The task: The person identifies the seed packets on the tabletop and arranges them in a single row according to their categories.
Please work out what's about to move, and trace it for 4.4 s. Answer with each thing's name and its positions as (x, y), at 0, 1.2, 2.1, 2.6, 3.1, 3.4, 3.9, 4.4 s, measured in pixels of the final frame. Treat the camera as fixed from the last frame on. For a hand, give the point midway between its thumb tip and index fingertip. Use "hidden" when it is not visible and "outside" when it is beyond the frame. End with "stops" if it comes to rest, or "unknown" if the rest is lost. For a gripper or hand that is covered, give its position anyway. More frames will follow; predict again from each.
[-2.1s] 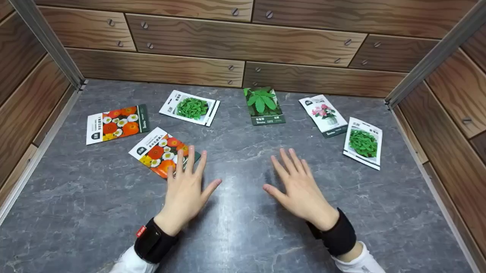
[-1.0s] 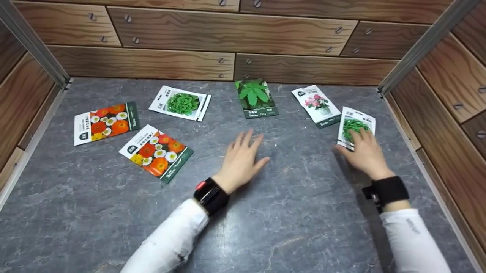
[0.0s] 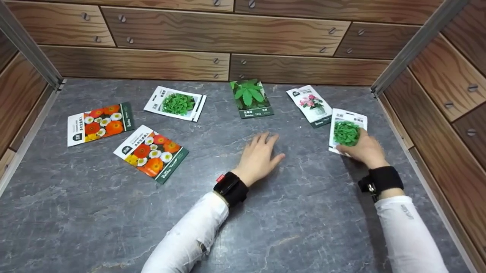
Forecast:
white seed packet with green mint picture: (347, 133) (307, 141) (309, 153) (313, 155) (317, 159) (318, 160) (320, 162) (321, 164)
left hand: (287, 148) (289, 147) (295, 159) (300, 161) (304, 171) (305, 172) (307, 174) (309, 174)
right hand: (354, 141) (328, 142) (330, 154) (332, 155) (333, 160) (334, 161) (335, 169) (336, 167)

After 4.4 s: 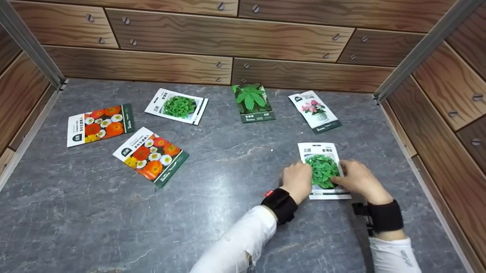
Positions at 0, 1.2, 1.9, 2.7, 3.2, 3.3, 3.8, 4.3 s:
left hand: (310, 181) (319, 186) (319, 185) (307, 158) (295, 151) stops
right hand: (338, 174) (344, 177) (344, 177) (338, 162) (330, 139) (330, 133) (329, 117) (330, 119)

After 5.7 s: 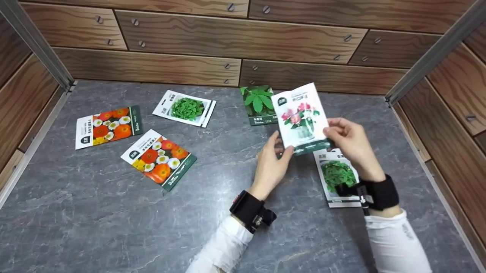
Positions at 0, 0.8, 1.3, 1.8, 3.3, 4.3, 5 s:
seed packet with pink flowers: (302, 120) (296, 149) (288, 158) (287, 167) (293, 176) (296, 178) (297, 178)
left hand: (290, 143) (285, 154) (278, 162) (277, 179) (283, 191) (292, 190) (293, 191)
right hand: (330, 131) (320, 157) (312, 173) (314, 185) (315, 196) (313, 190) (314, 190)

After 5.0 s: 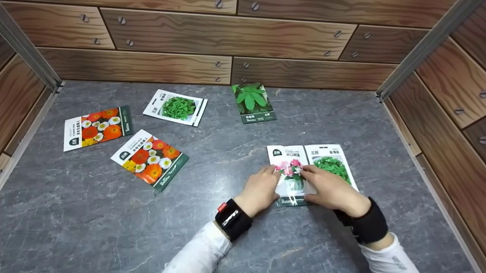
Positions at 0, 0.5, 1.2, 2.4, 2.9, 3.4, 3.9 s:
dark green seed packet with mimosa leaves: (254, 102) (254, 102) (254, 102) (253, 102) (253, 101) (249, 106) (245, 113)
left hand: (286, 188) (287, 187) (274, 166) (248, 120) (249, 124) (251, 122) (238, 125)

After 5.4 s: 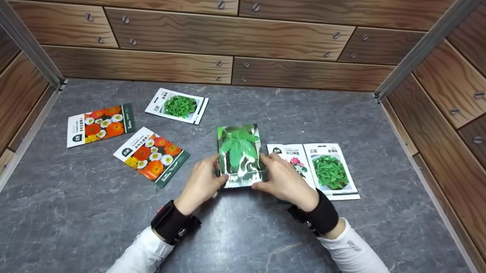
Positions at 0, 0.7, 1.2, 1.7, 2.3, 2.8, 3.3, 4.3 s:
dark green seed packet with mimosa leaves: (241, 155) (243, 173) (244, 175) (244, 174) (246, 175) (247, 175) stops
left hand: (232, 169) (237, 193) (235, 190) (240, 184) (241, 187) (243, 186) stops
right hand: (264, 172) (267, 196) (269, 196) (260, 184) (264, 188) (266, 188) unknown

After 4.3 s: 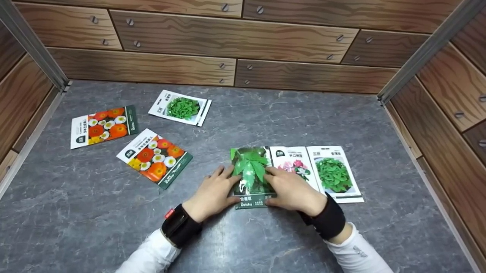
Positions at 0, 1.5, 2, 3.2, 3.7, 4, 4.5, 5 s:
seed packet with orange and white poppies: (154, 159) (154, 159) (154, 159) (154, 155) (168, 143) (183, 148) (202, 163) (203, 175)
left hand: (249, 190) (206, 167) (156, 163) (152, 172) (159, 152) (175, 158) (190, 169) (193, 178)
right hand: (270, 191) (252, 175) (210, 171) (184, 163) (196, 154) (212, 162) (227, 179) (226, 192)

